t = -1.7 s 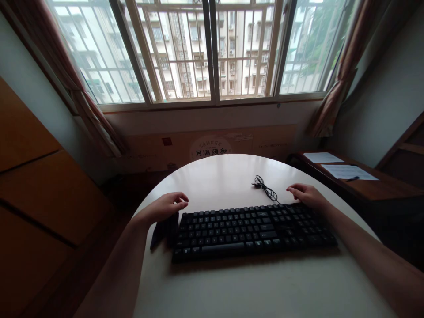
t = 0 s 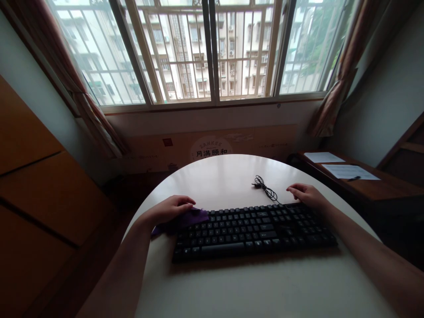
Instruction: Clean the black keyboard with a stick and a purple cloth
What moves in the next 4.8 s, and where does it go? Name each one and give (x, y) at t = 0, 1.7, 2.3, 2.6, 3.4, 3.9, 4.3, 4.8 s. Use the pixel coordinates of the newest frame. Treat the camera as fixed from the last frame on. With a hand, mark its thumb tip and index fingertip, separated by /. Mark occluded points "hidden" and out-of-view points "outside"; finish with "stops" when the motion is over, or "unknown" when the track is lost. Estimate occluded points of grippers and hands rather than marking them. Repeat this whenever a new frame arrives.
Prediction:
purple cloth: (184, 221) (151, 246) (170, 231) (186, 224) (190, 224) (194, 223) (193, 223) (190, 225)
left hand: (194, 207)/(196, 206) (178, 211)/(172, 209) (196, 201)/(195, 203) (198, 203)/(199, 197) (196, 215)/(199, 217) (194, 216)/(195, 221) (193, 216)/(195, 220) (195, 215)/(201, 215)

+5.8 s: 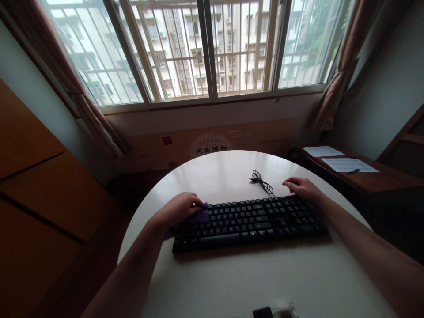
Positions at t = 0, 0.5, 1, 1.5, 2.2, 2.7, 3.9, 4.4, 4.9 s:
purple cloth: (192, 218) (196, 217) (199, 216) (198, 216) (193, 218) (191, 215) (197, 217) (197, 216) (205, 215)

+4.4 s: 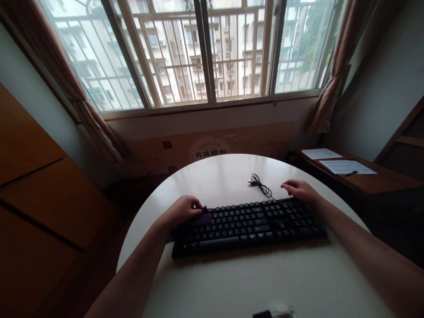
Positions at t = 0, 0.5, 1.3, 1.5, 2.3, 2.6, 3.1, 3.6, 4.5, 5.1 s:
purple cloth: (197, 220) (204, 219) (204, 218) (206, 219) (206, 219) (206, 219) (190, 225) (174, 225) stops
left hand: (203, 212)/(203, 213) (206, 212)/(206, 211) (207, 208)/(211, 209) (211, 211)/(214, 210) (210, 212)/(212, 212) (210, 212)/(211, 211) (212, 212)/(212, 212) (213, 208)/(212, 212) stops

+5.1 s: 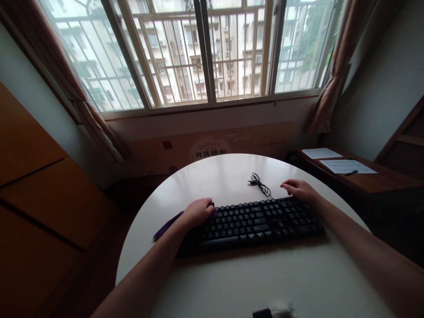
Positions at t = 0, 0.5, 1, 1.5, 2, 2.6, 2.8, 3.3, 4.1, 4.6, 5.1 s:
purple cloth: (172, 223) (204, 216) (206, 215) (205, 216) (213, 214) (179, 220) (178, 220) (206, 215) (204, 215) (209, 216) (208, 217)

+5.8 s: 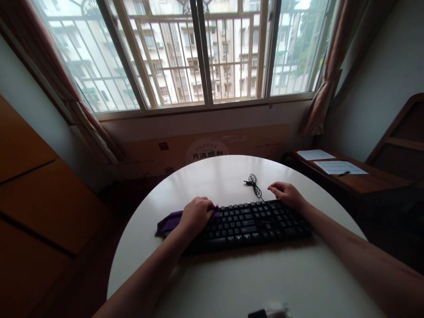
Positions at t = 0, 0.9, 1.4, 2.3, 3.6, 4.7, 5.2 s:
left hand: (213, 209)/(216, 210) (211, 213)/(215, 213) (210, 214)/(216, 212) (213, 212)/(216, 212) (219, 211)/(214, 213) (219, 212)/(221, 210) (222, 205)/(220, 211)

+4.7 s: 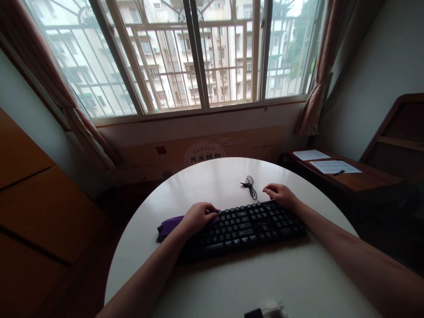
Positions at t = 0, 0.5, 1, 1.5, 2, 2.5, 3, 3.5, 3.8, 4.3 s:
left hand: (216, 214)/(218, 213) (219, 208)/(217, 214) (220, 206)/(221, 211) (218, 213)/(225, 212) (220, 213)/(219, 212) (219, 213)/(219, 213) (219, 215)/(226, 213) (218, 215)/(224, 212) (219, 215)/(226, 215) (212, 216)/(218, 214)

